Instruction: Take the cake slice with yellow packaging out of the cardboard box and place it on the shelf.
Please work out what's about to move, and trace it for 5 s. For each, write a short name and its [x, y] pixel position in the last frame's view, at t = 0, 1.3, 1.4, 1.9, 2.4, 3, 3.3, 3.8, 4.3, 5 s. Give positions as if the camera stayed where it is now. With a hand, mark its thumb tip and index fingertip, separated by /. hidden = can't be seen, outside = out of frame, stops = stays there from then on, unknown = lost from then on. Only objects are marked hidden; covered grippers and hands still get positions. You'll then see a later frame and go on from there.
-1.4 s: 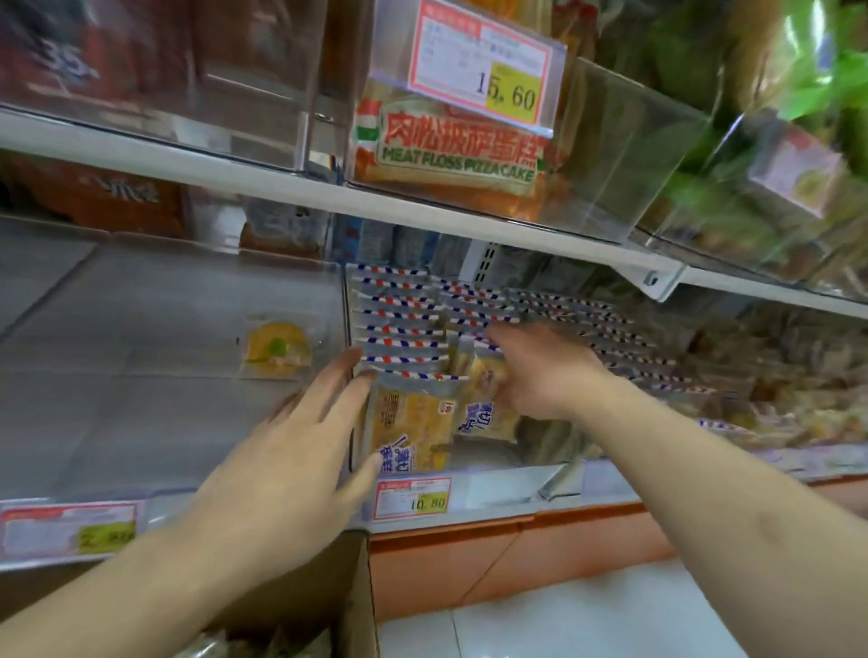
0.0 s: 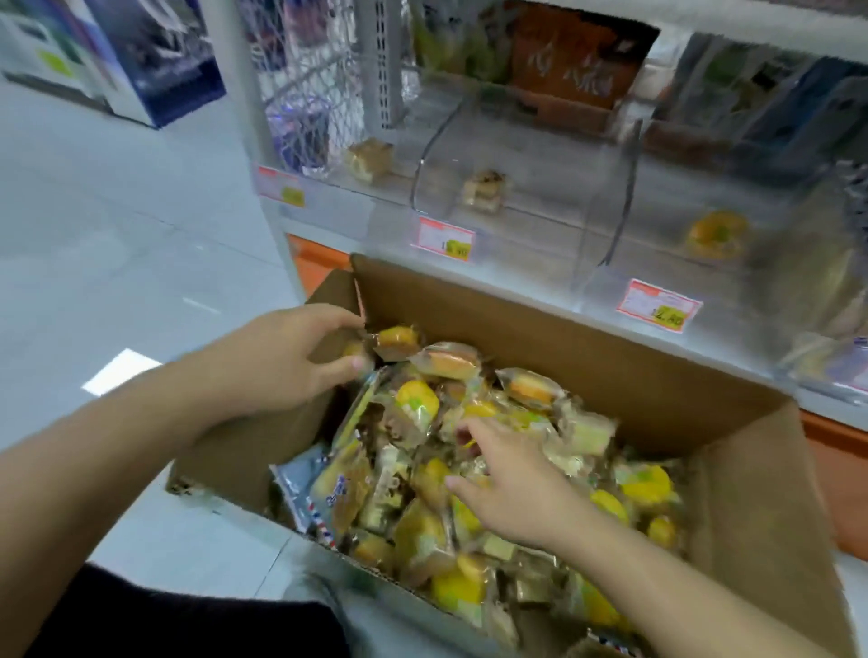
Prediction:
yellow cake slice packet: hidden [261, 350] [256, 351] [271, 334] [383, 305] [602, 378] [598, 385] [598, 409] [554, 365] [566, 355]
yellow cake slice packet: [358, 407] [358, 407] [351, 410] [344, 395] [539, 380] [669, 354] [758, 362] [715, 360] [701, 361] [617, 438]
left hand: [368, 362]/[368, 320] [295, 326]/[257, 318] [287, 323]/[250, 317] [301, 303]/[268, 298] [395, 249]/[400, 255] [631, 380]/[630, 345] [597, 402]/[615, 358] [578, 452]/[624, 376] [568, 318]/[568, 338] [630, 420]/[631, 378]
right hand: [441, 471]/[444, 421] [376, 377]/[358, 354] [374, 400]/[351, 370] [356, 379]/[351, 373] [581, 329]/[579, 332] [760, 351]/[765, 344] outside/[856, 352] [817, 352]/[801, 347] [787, 350]/[770, 348] [669, 432]/[649, 378]

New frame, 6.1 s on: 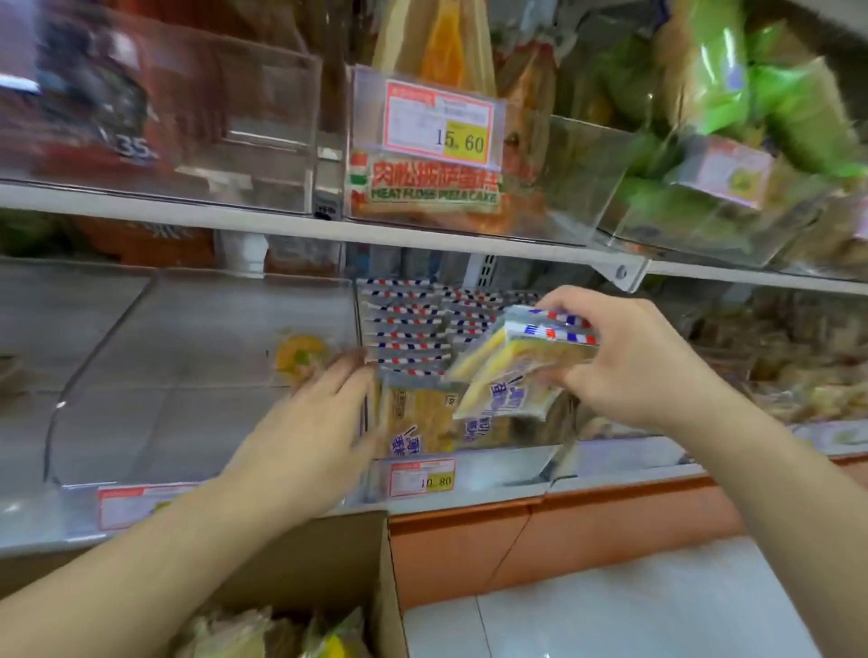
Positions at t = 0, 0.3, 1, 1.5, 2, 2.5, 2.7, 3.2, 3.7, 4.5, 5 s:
yellow cake slice packet: [486, 350] [480, 391] [490, 370] hidden hidden hidden hidden hidden hidden hidden hidden
yellow cake slice packet: [522, 369] [509, 407] [496, 417] stops
left hand: [400, 414]/[386, 337] [382, 418]/[369, 337] [389, 419]/[375, 338] [339, 471]/[343, 378] outside outside outside outside outside outside outside
right hand: [539, 378]/[535, 321] [515, 409]/[515, 330] [492, 420]/[492, 353] [485, 417]/[493, 358] outside outside outside outside outside outside outside

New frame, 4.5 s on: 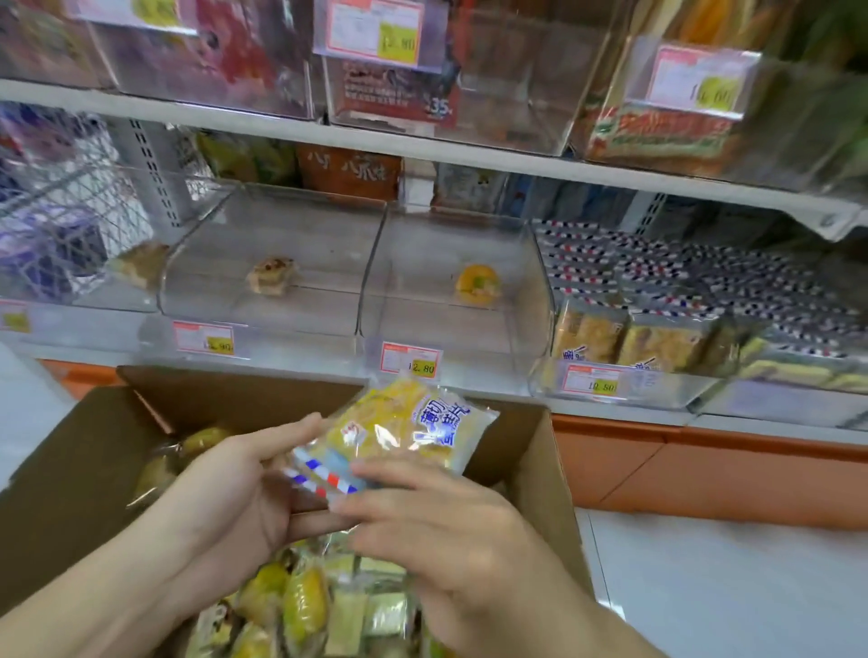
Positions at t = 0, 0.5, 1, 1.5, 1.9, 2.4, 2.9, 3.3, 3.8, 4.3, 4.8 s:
yellow cake slice packet: [396, 434] [359, 465] [379, 471] [481, 417] [707, 306] [721, 324] [681, 345] [667, 349] [668, 348] [666, 352] [674, 352]
yellow cake slice packet: [325, 478] [299, 559] [393, 410] [474, 352] [688, 263] [636, 321] [610, 329] [611, 336] [610, 337] [601, 344] [596, 337]
left hand: [329, 424]/[375, 445] [351, 509]/[370, 445] [338, 448]/[330, 393] [474, 460]/[465, 383] [675, 331]/[690, 272] [640, 313]/[631, 299] [596, 316]/[603, 262] [605, 323]/[608, 299] [606, 320]/[609, 286] [605, 330]/[603, 282] [584, 335]/[578, 293]
right hand: [398, 512]/[365, 525] [404, 486]/[405, 371] [394, 482]/[418, 454] [494, 439]/[514, 371] [707, 312]/[732, 267] [727, 317]/[757, 284] [687, 342]/[706, 310] [667, 346]/[677, 300] [671, 339]/[678, 310] [668, 338]/[687, 305] [669, 346]/[686, 298]

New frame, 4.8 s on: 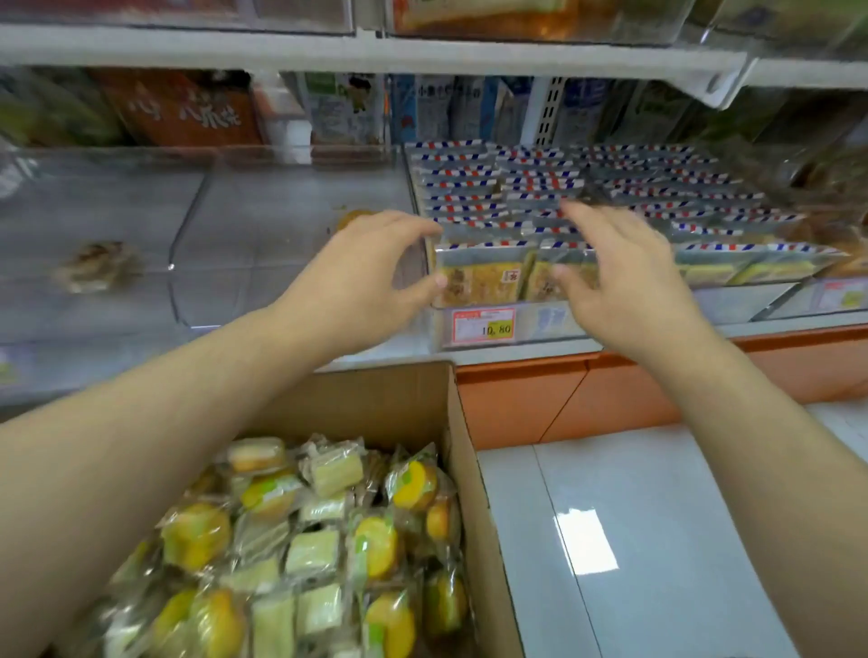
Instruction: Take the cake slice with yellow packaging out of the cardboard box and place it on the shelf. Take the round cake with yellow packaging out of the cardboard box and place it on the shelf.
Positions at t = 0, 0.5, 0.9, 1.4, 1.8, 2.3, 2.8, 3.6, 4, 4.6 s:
round yellow wrapped cake: [376, 545] [376, 545] [366, 551] [223, 514] outside [62, 454] [132, 372] [281, 218] [272, 223] [277, 225]
left hand: [447, 277]/[438, 225] [83, 607]/[112, 548] [77, 599]/[116, 539] [101, 524]/[111, 495] outside outside/[56, 458] [86, 372]/[118, 337] [194, 293]/[182, 225] [193, 297]/[186, 235] [190, 290]/[175, 222]
right hand: [556, 270]/[569, 210] [306, 495]/[306, 443] [344, 574]/[374, 507] [187, 582]/[230, 486] outside [145, 429]/[104, 389] [128, 407]/[169, 314] [280, 231]/[276, 189] [273, 229]/[269, 196] [353, 232]/[338, 184]

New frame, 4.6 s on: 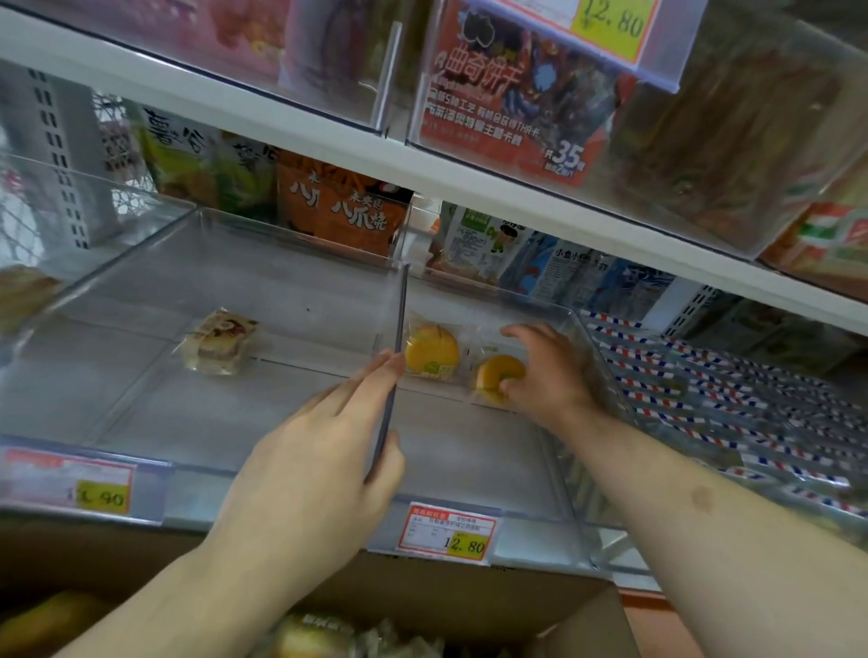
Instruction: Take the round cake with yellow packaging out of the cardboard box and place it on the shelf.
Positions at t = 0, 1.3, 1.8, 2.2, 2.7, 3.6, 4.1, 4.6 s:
round yellow wrapped cake: outside outside outside outside [392, 624] [429, 372] [448, 455] [448, 455]
left hand: [400, 441]/[408, 355] [406, 462]/[389, 358] outside outside outside/[338, 622] [403, 518]/[411, 384] [383, 548]/[396, 417] [244, 642]/[287, 507]
right hand: [507, 379]/[503, 326] [526, 447]/[532, 397] outside outside outside/[462, 538] [449, 382]/[449, 339] [486, 415]/[489, 353] outside/[312, 619]

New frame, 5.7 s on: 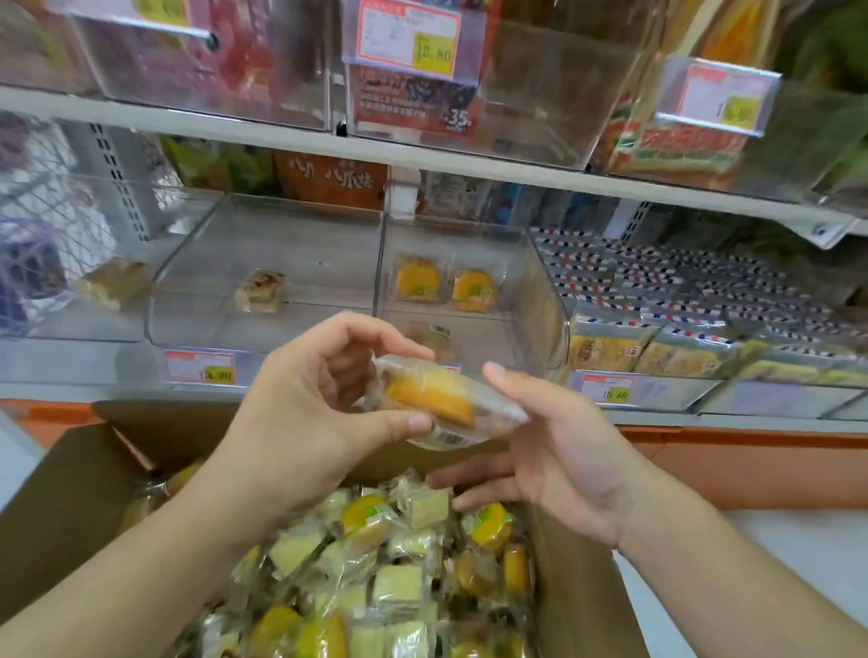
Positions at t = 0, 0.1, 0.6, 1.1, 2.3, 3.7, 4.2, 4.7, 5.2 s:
round yellow wrapped cake: [429, 339] [429, 339] [429, 339] [429, 339] [429, 339] [442, 287] [431, 293] [433, 296] [454, 315]
round yellow wrapped cake: [434, 399] [444, 406] [442, 396] [480, 294] [484, 300] stops
left hand: [420, 440]/[404, 364] [435, 456]/[425, 364] [436, 420]/[418, 324] [497, 305]/[483, 267] [487, 313]/[483, 284] [460, 290]/[455, 262] [431, 296]/[424, 274] [435, 299]/[431, 277] [479, 348]/[478, 304]
right hand: [479, 371]/[435, 400] [484, 402]/[461, 382] [475, 439]/[477, 346] [562, 344]/[563, 287] [558, 344]/[560, 284] [555, 318]/[562, 269] [557, 364]/[559, 316] [551, 356]/[557, 306] [543, 364]/[544, 326]

